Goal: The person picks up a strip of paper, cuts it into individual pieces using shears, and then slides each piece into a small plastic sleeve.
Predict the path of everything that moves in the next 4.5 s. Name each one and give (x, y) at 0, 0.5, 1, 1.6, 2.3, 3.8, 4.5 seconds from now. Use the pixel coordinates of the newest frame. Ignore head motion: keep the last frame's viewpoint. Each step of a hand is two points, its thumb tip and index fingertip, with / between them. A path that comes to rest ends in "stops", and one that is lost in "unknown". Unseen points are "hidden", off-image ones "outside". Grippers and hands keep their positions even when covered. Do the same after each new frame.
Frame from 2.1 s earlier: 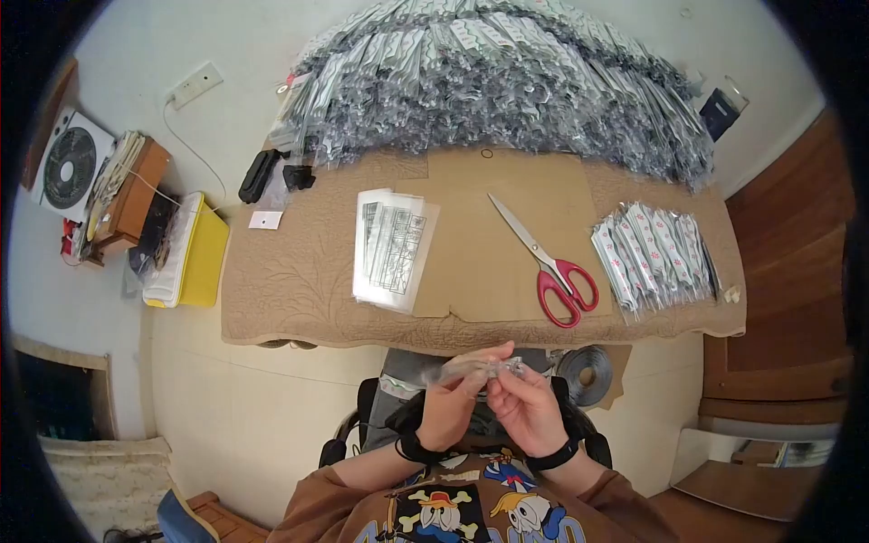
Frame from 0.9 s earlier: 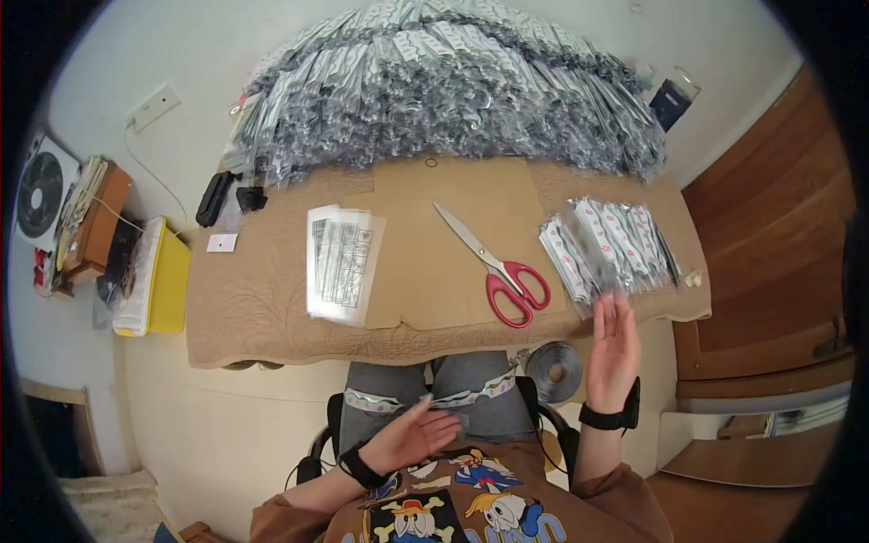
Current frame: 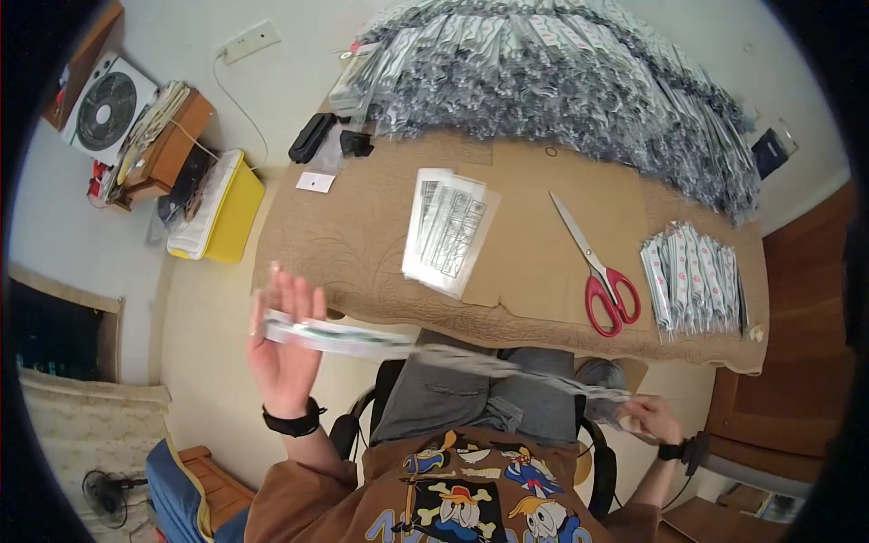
red-handled scissors: (597, 267) (597, 267) (597, 267) (597, 267) (597, 267) (601, 268) (480, 399)
long patterned paper strip: (455, 358) (403, 375) (481, 363) (489, 379) (521, 345) (377, 344) (539, 371)
left hand: (254, 299)/(274, 265) (330, 315)/(356, 287) (393, 303)/(437, 285) (349, 293)/(407, 271) (406, 296)/(457, 276) (138, 329)/(141, 317) (392, 317)/(393, 284)
right hand: (628, 406)/(623, 411) (513, 379)/(511, 362) (554, 400)/(546, 415) (587, 420)/(572, 432) (560, 394)/(542, 408) (622, 307)/(627, 277) (473, 458)/(472, 401)

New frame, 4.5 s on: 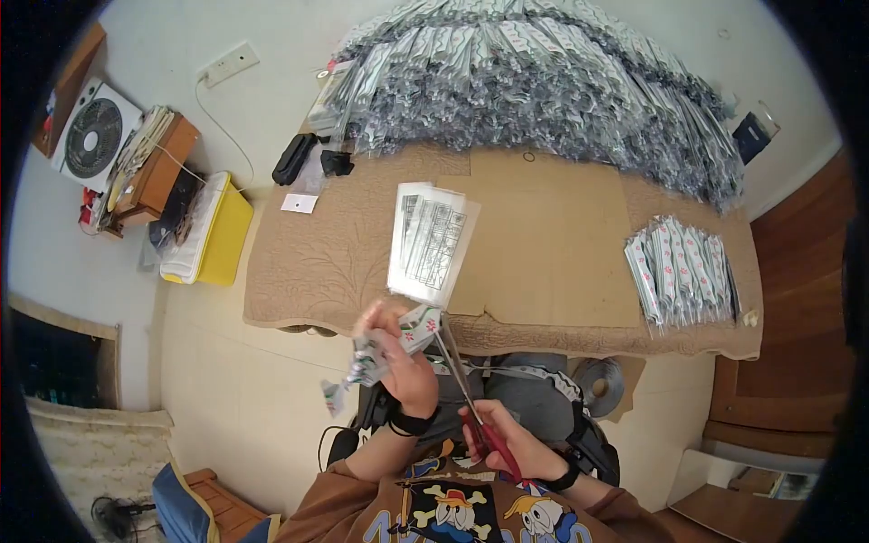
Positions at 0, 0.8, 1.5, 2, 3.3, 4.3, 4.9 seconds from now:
red-handled scissors: (472, 407) (584, 278) stops
folded patterned paper piece: (384, 349) (432, 349) (508, 396) (494, 380) (562, 325) (551, 336) (531, 361)
clear plastic sleeve: (441, 248) (441, 248) (441, 248) (441, 248) (444, 244) (447, 313) (449, 313)
left hand: (378, 333)/(378, 301) (454, 335)/(473, 318) (533, 432)/(526, 434) (515, 404)/(504, 404) (458, 292)/(454, 259) (457, 320)/(474, 317) (451, 326)/(466, 319)
right hand: (470, 465)/(464, 410) (593, 319)/(606, 288) (520, 386)/(511, 354) (516, 385)/(507, 369) (562, 360)/(561, 339) (568, 356)/(554, 347) (561, 375)/(543, 372)

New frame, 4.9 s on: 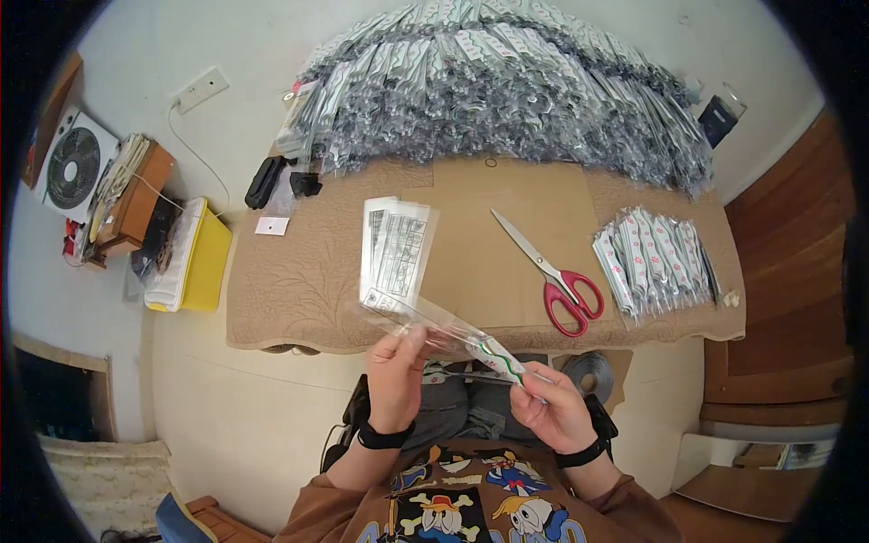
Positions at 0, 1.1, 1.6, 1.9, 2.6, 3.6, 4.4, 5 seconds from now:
long patterned paper strip: (462, 375) (462, 375) (462, 375) (462, 375) (462, 375) (396, 406) (382, 386) (435, 382)
folded patterned paper piece: (502, 362) (475, 364) (479, 347) (474, 353) (565, 314) hidden hidden hidden
clear plastic sleeve: (421, 322) (431, 339) (470, 343) (466, 349) (554, 311) hidden hidden hidden
left hand: (420, 334)/(434, 326) (446, 343)/(466, 331) (456, 338)/(475, 321) (465, 344)/(485, 340) (466, 386)/(504, 373) (229, 349)/(257, 312) (272, 333)/(291, 310) (404, 339)/(442, 324)
right hand: (534, 373)/(516, 372) (502, 369)/(486, 372) (514, 369)/(511, 356) (510, 379)/(502, 364) (623, 350)/(607, 333) (553, 412)/(552, 421) (492, 414)/(490, 417) (476, 388)/(467, 401)

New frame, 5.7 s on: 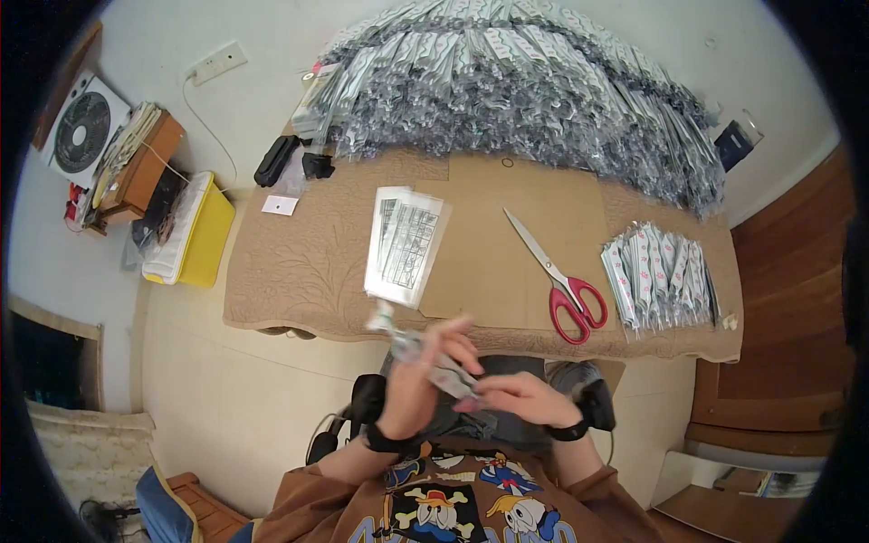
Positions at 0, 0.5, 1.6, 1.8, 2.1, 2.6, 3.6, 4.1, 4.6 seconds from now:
red-handled scissors: (559, 278) (559, 278) (559, 278) (559, 278) (556, 278) (435, 412) (556, 279) stops
long patterned paper strip: (443, 371) (442, 357) (357, 368) (330, 407) (376, 390) (481, 406) stops
folded patterned paper piece: hidden hidden hidden hidden hidden (336, 348) (455, 373) (473, 389) (472, 373)
left hand: (424, 330)/(456, 311) (424, 325)/(449, 304) (118, 288)/(110, 287) (79, 329)/(84, 327) (208, 320)/(214, 297) (330, 327)/(341, 306) (475, 357)/(488, 340) (495, 416)/(508, 409) (481, 383)/(483, 370)
right hand: (488, 394)/(474, 402) (477, 380)/(469, 399) (553, 407)/(517, 374) (588, 340)/(575, 301) (579, 306)/(583, 274) (451, 482)/(434, 420) (471, 380)/(464, 336) (496, 368)/(496, 355) (495, 379)/(503, 364)

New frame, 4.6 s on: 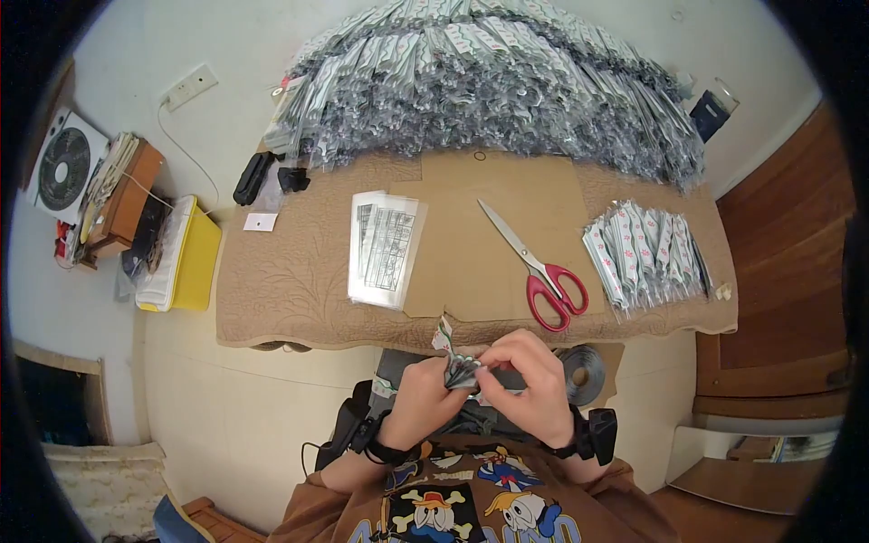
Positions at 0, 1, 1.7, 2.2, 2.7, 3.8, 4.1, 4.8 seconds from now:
folded patterned paper piece: (460, 369) (478, 388) (442, 384) (459, 351) (451, 340) (479, 330) (508, 337) (484, 347)
clear plastic sleeve: (391, 251) (391, 251) (391, 251) (391, 251) (391, 251) (486, 386) (428, 314) (467, 317)
left hand: (472, 378)/(473, 365) (496, 405)/(494, 407) (463, 360)/(489, 370) (432, 324)/(448, 295) (426, 317)/(439, 288) (488, 379)/(499, 363) (403, 308)/(423, 304) (475, 343)/(489, 333)
right hand: (483, 373)/(488, 357) (488, 368)/(480, 352) (488, 396)/(479, 382) (479, 361)/(476, 339) (486, 362)/(477, 347) (511, 349)/(496, 337) (529, 355)/(518, 345) (518, 356)/(509, 366)

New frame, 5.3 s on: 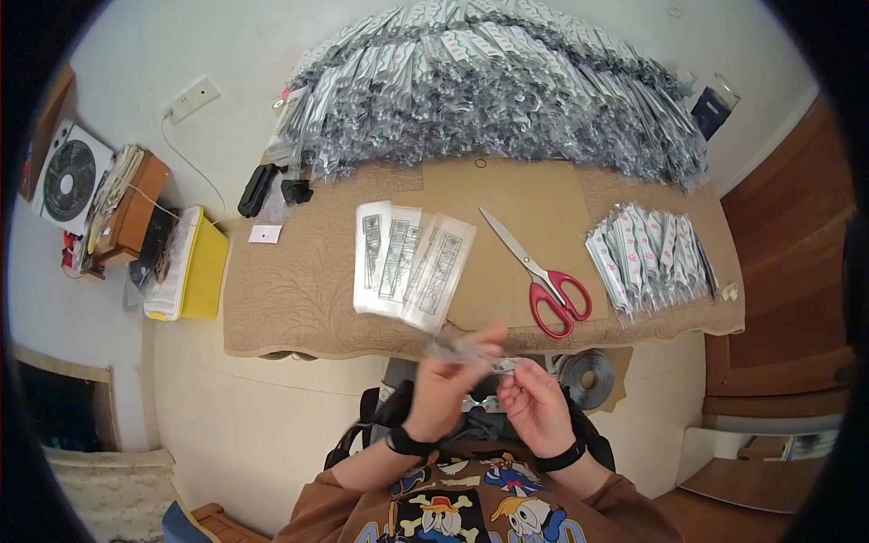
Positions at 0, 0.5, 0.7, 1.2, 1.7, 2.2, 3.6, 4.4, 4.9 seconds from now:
long patterned paper strip: (482, 403) (482, 403) (482, 403) (482, 403) (464, 432) (407, 393) (424, 400) (449, 379) (441, 394)
folded patterned paper piece: (486, 361) (475, 359) (465, 356) (656, 254) hidden hidden hidden hidden hidden
clear plastic sleeve: (472, 357) (465, 352) (455, 350) (655, 256) hidden hidden hidden hidden hidden
left hand: (481, 362)/(491, 342) (465, 340)/(489, 334) (450, 334)/(476, 333) (481, 413)/(492, 415) (403, 414)/(453, 387) (257, 356)/(266, 323) (285, 331)/(330, 316) (416, 343)/(450, 319) (283, 319)/(336, 292)
right hand: (525, 368)/(512, 362) (510, 391)/(499, 379) (523, 379)/(513, 364) (685, 321)/(671, 301) (492, 440)/(485, 432) (638, 400)/(640, 398) (562, 427)/(551, 439) (499, 397)/(483, 419) (582, 424)/(570, 441)

